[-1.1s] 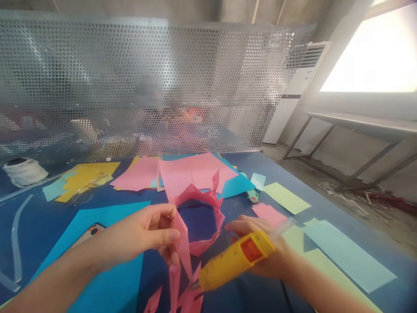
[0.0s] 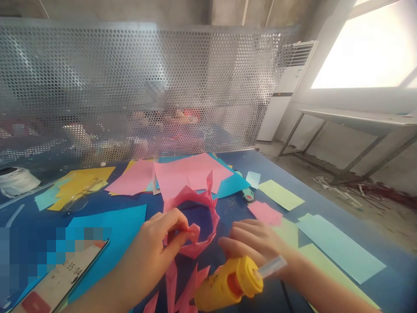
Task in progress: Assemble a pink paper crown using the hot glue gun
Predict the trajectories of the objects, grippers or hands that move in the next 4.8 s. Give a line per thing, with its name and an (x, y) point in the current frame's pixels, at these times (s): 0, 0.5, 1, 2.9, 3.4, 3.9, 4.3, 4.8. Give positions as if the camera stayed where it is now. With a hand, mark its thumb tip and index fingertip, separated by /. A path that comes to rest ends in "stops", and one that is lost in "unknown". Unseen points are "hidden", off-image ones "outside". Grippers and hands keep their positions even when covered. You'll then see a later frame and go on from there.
yellow hot glue gun: (228, 285) (228, 284) (228, 285) (226, 278) (228, 279) (239, 258) (241, 260) (244, 264)
pink paper crown: (192, 223) (194, 222) (189, 221) (178, 209) stops
folded pink paper diamond: (194, 233) (194, 235) (187, 232) (170, 228) stops
folded pink paper diamond: (171, 281) (171, 281) (171, 281) (171, 281) (179, 281) (181, 251) (181, 249) (179, 247)
left hand: (189, 229)/(182, 239) (193, 247)/(192, 242) (183, 239)/(187, 244) unknown
right hand: (226, 258)/(224, 248) (226, 251)/(224, 249) (227, 251)/(223, 248) (227, 247)/(224, 246) (226, 246)/(223, 245) (236, 231)/(232, 230) (237, 232)/(229, 225) (240, 231)/(227, 224)

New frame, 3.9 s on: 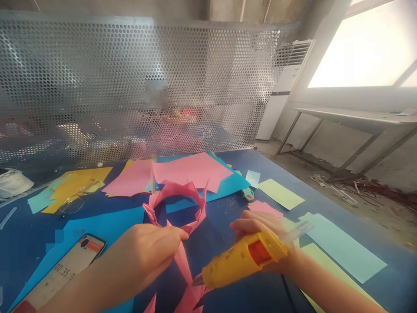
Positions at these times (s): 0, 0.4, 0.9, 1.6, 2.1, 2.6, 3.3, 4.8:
yellow hot glue gun: (241, 261) (243, 264) (246, 268) (240, 259) (238, 255) (242, 267) (228, 263) (236, 278)
folded pink paper diamond: (180, 256) (181, 255) (178, 253) (180, 254) (182, 254) (175, 237) (165, 216) (184, 214)
left hand: (173, 243)/(188, 242) (171, 241)/(170, 260) (170, 242)/(168, 261) (169, 242)/(168, 264) (168, 247)/(168, 265) unknown
right hand: (237, 233)/(234, 232) (238, 234)/(230, 227) (242, 233)/(229, 226) (238, 231)/(225, 223) (240, 230)/(224, 222) (240, 235)/(224, 225) (231, 236)/(223, 233) (241, 252)/(226, 245)

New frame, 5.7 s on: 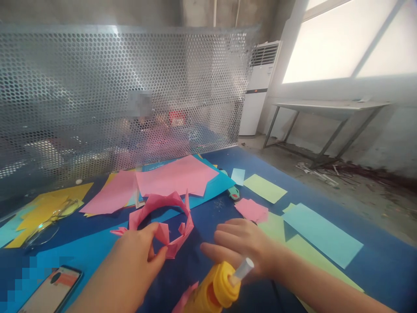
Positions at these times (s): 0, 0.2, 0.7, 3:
yellow hot glue gun: (214, 290) (215, 290) (213, 288) (207, 227)
right hand: (215, 260)/(208, 254) (213, 260)/(207, 253) (211, 257)/(207, 253) (216, 234)/(215, 225)

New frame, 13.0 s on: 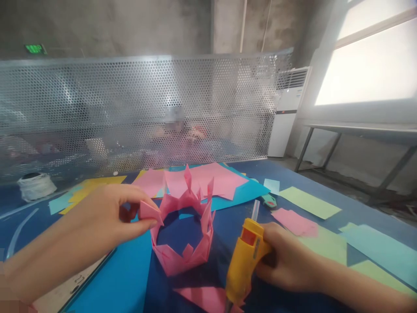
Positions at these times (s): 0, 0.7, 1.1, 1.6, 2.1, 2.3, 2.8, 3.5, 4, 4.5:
pink paper crown: (184, 233) (184, 233) (182, 237) (181, 240) (181, 239) (183, 239) (184, 240) (184, 242) (186, 242) (187, 230)
folded pink paper diamond: (150, 213) (157, 222) (162, 228) (166, 233) (168, 229) (175, 227) (175, 235) (176, 237) (179, 237) (208, 243)
right hand: (258, 267)/(251, 268) (259, 266)/(251, 266) (260, 265)/(250, 267) (261, 265)/(258, 268) (261, 266)/(258, 265) stops

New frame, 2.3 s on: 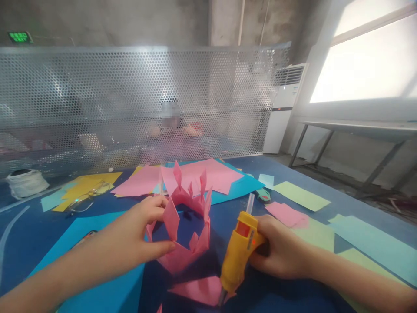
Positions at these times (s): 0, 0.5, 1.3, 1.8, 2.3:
pink paper crown: (180, 232) (181, 233) (181, 235) (183, 236) (183, 224)
folded pink paper diamond: (171, 220) (171, 228) (172, 230) (175, 230) (204, 235)
left hand: (173, 242)/(169, 242) (168, 248)/(173, 251) (174, 251)/(175, 257) (165, 271)/(186, 223) (166, 246)/(166, 258)

